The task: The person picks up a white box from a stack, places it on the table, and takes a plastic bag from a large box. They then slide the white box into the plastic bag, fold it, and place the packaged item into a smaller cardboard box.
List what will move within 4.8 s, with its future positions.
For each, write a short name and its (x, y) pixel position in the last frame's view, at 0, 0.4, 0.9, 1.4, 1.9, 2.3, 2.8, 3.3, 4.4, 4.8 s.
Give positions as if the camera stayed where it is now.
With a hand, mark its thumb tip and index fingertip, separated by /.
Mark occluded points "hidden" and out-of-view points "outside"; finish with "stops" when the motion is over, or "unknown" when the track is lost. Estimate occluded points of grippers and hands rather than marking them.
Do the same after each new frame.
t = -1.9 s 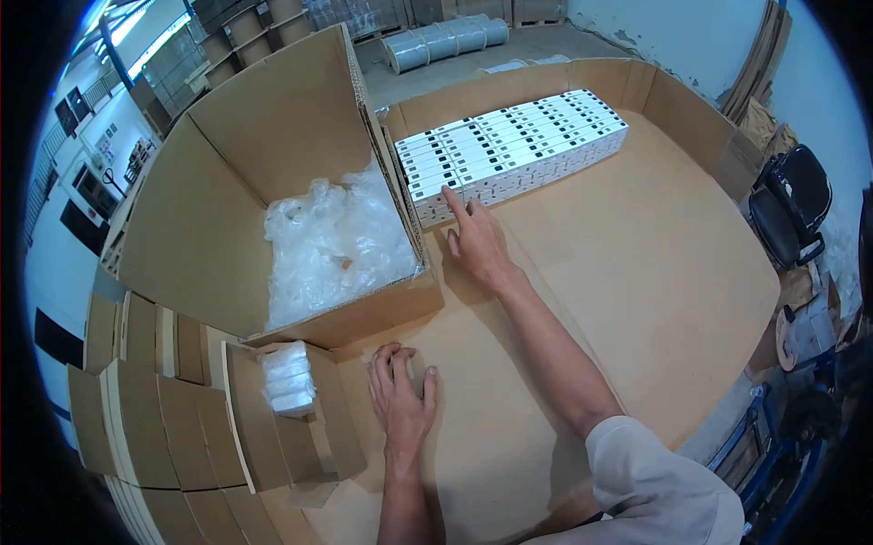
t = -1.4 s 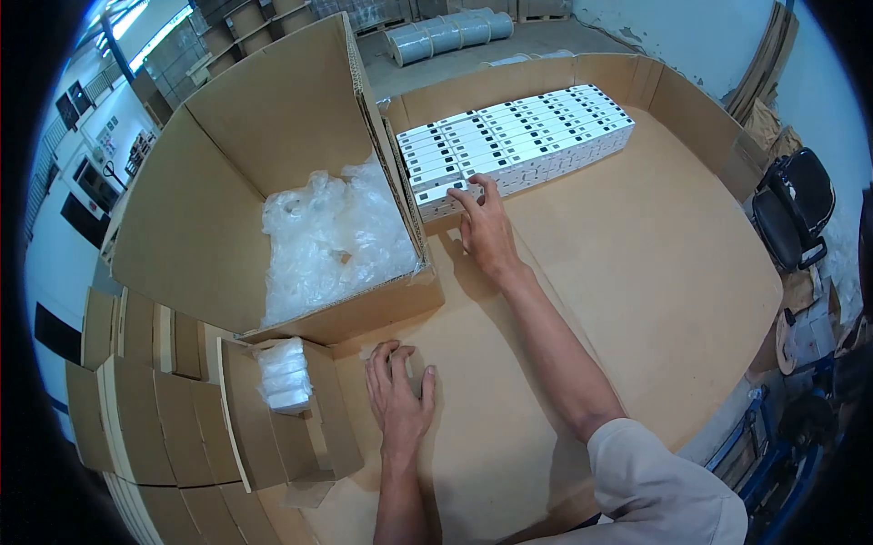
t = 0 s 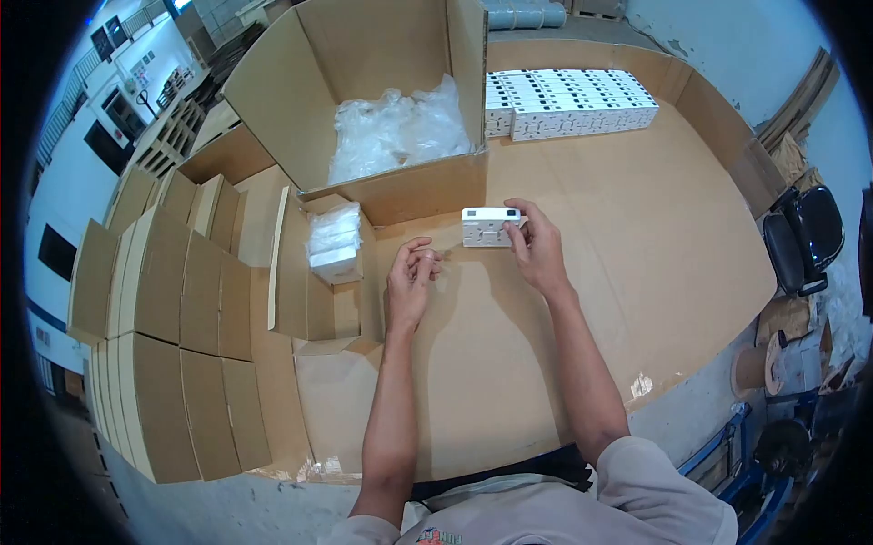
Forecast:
small white box with red logo: (490, 228) (449, 231) stops
clear plastic bag: hidden hidden hidden hidden hidden hidden hidden (410, 133) (403, 86) (379, 64)
left hand: (430, 253)/(431, 243) (414, 238)/(418, 233) (430, 255)/(417, 232) (429, 254)/(418, 235) (425, 252)/(411, 235) (401, 153)/(404, 169) (412, 152)/(412, 135) (407, 152)/(404, 121) (387, 78)/(387, 87) (377, 70)/(361, 64)
right hand: (510, 226)/(509, 208) (471, 241)/(467, 222) (475, 243)/(483, 226) (476, 246)/(482, 229) (479, 240)/(483, 222) (492, 235)/(492, 240) (511, 218)/(495, 246) stops

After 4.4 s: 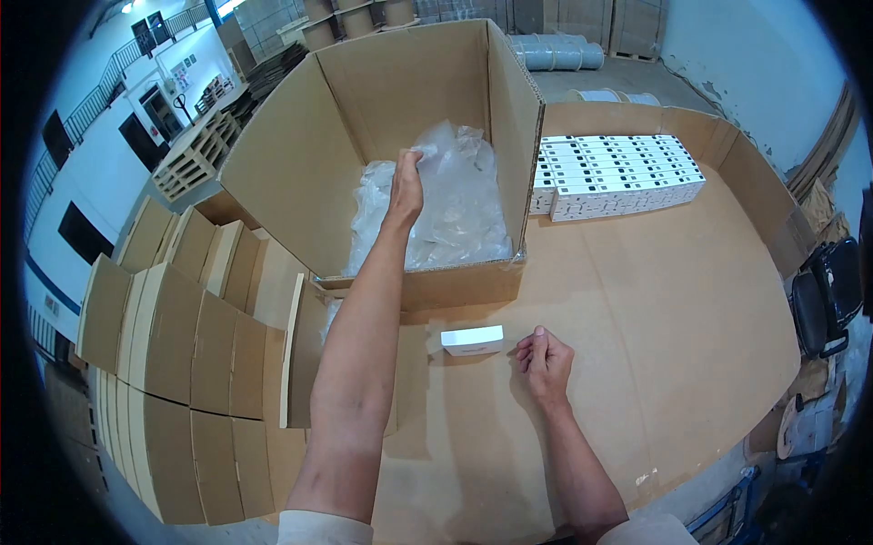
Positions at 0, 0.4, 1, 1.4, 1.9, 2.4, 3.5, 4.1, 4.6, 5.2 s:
clear plastic bag: (436, 157) (409, 133) (441, 309) (453, 386) (465, 394) (477, 397) (502, 386) (468, 406) (470, 405) (455, 398)
left hand: (418, 149)/(418, 155) (407, 140)/(389, 131) (429, 312)/(434, 296) (447, 392)/(455, 383) (446, 389)/(459, 382) (454, 392)/(463, 380) (473, 417)/(466, 384) (427, 389)/(433, 395) (427, 389)/(435, 395) (410, 381)/(422, 394)
right hand: (539, 327)/(520, 350) (540, 326)/(521, 348) (543, 328)/(526, 343) (486, 409)/(490, 410) (495, 398)/(502, 391) (507, 377)/(504, 382) (545, 357)/(537, 368) (501, 375)/(492, 381) (508, 372)/(497, 371) (477, 391)/(493, 406)

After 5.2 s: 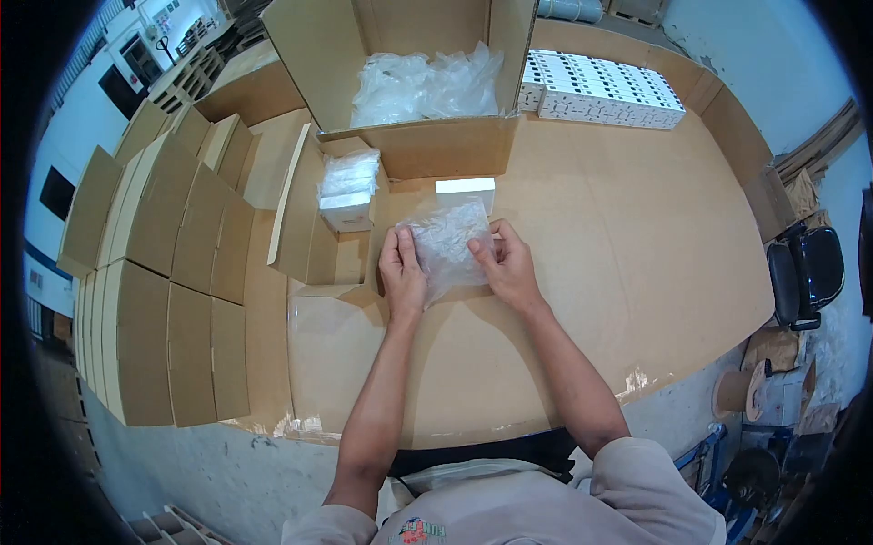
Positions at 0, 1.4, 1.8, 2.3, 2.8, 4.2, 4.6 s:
small white box with red logo: (465, 192) (465, 192) (465, 192) (465, 192) (465, 192) (486, 178) (485, 200)
clear plastic bag: (447, 247) (480, 265) (469, 273) (462, 265) (459, 266) (472, 261) (474, 264)
left hand: (403, 228)/(413, 246) (472, 269)/(466, 248) (476, 269)/(467, 255) (472, 265)/(464, 254) (477, 272)/(465, 262) (477, 273)/(465, 251) (476, 273)/(460, 251)
right hand: (471, 235)/(484, 258) (500, 240)/(504, 230) (493, 248)/(494, 242) (478, 259)/(479, 240) (467, 254)/(469, 245) (521, 192)/(529, 185) (520, 203)/(529, 190)

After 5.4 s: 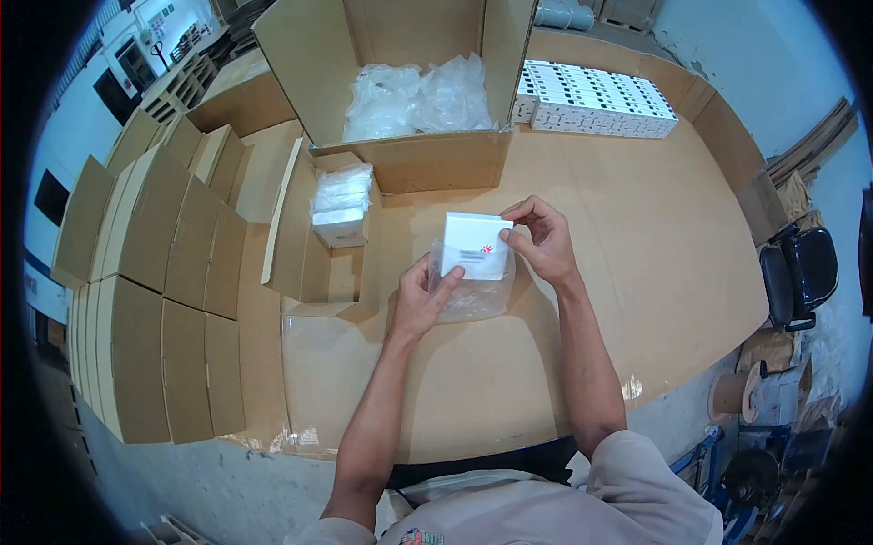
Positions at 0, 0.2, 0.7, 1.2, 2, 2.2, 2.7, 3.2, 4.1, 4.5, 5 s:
small white box with red logo: (476, 247) (467, 248) (462, 250) (464, 275) (464, 264) stops
clear plastic bag: (472, 282) (463, 280) (459, 279) (463, 275) (461, 262) stops
left hand: (461, 270)/(457, 255) (450, 259)/(449, 251) (445, 255)/(446, 251) (449, 258)/(448, 254) (446, 261)/(444, 248) (450, 268)/(445, 251) (437, 256)/(436, 260) (429, 247)/(419, 243) (430, 250)/(416, 238) (456, 273)/(449, 264) (456, 270)/(438, 249)
right hand: (502, 233)/(506, 221) (494, 236)/(496, 222) (486, 252)/(488, 222) (490, 258)/(488, 248) (483, 261)/(482, 238) (487, 261)/(482, 249) (485, 251)/(484, 250) (481, 246)/(490, 247) (476, 274)/(472, 251) stops

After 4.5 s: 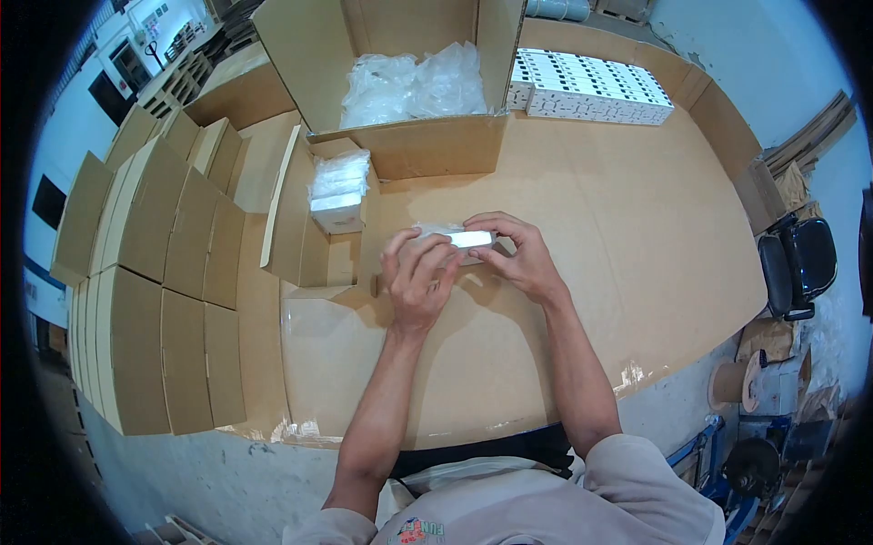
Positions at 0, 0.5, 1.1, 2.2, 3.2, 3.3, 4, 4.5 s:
small white box with red logo: (464, 244) (459, 247) (456, 244) (332, 183) (330, 220) stops
clear plastic bag: (460, 243) (458, 247) (455, 244) (329, 181) (328, 216) stops
left hand: (454, 255)/(446, 244) (454, 252)/(435, 231) (456, 242)/(438, 227) (421, 373)/(398, 340) unknown
right hand: (474, 253)/(470, 231) (476, 256)/(471, 234) (481, 251)/(481, 234) (365, 193)/(371, 177) (351, 215)/(342, 207) (353, 216)/(345, 209) (385, 222)/(381, 189) (550, 158)/(556, 130)

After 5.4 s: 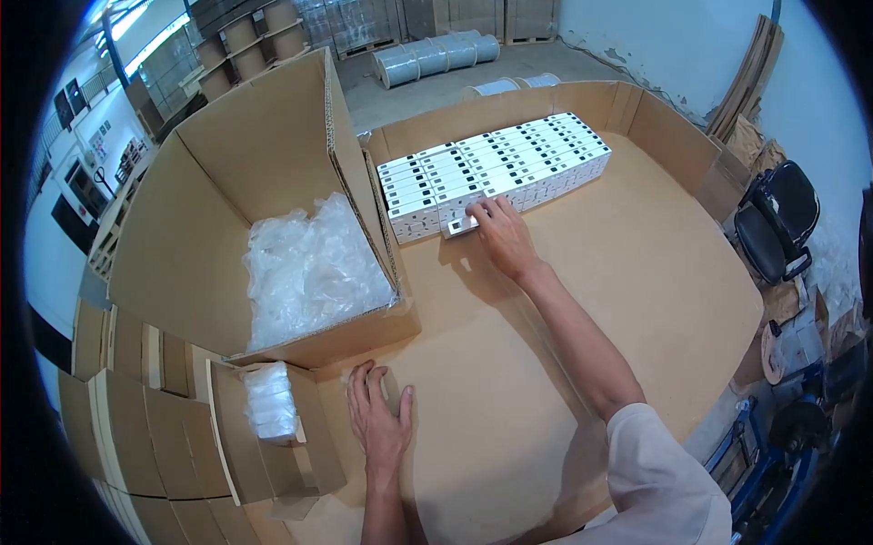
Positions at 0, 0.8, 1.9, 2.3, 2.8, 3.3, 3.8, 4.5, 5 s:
small white box with red logo: (465, 222) (462, 333) (387, 387) (389, 391) stops
clear plastic bag: hidden hidden hidden hidden hidden hidden hidden (321, 214) (255, 205)
left hand: (408, 392)/(384, 374) (397, 402)/(378, 384) (376, 413)/(355, 392) (373, 413)/(358, 396) (374, 413)/(360, 397) (375, 414)/(354, 396) (319, 366)/(307, 354) (308, 219)/(295, 217) (234, 223)/(233, 213)
right hand: (482, 229)/(472, 216) (476, 334)/(466, 316) (415, 397)/(419, 376) (416, 397)/(418, 377) (417, 398)/(419, 376) (420, 401)/(419, 375) (450, 389)/(450, 364) stops

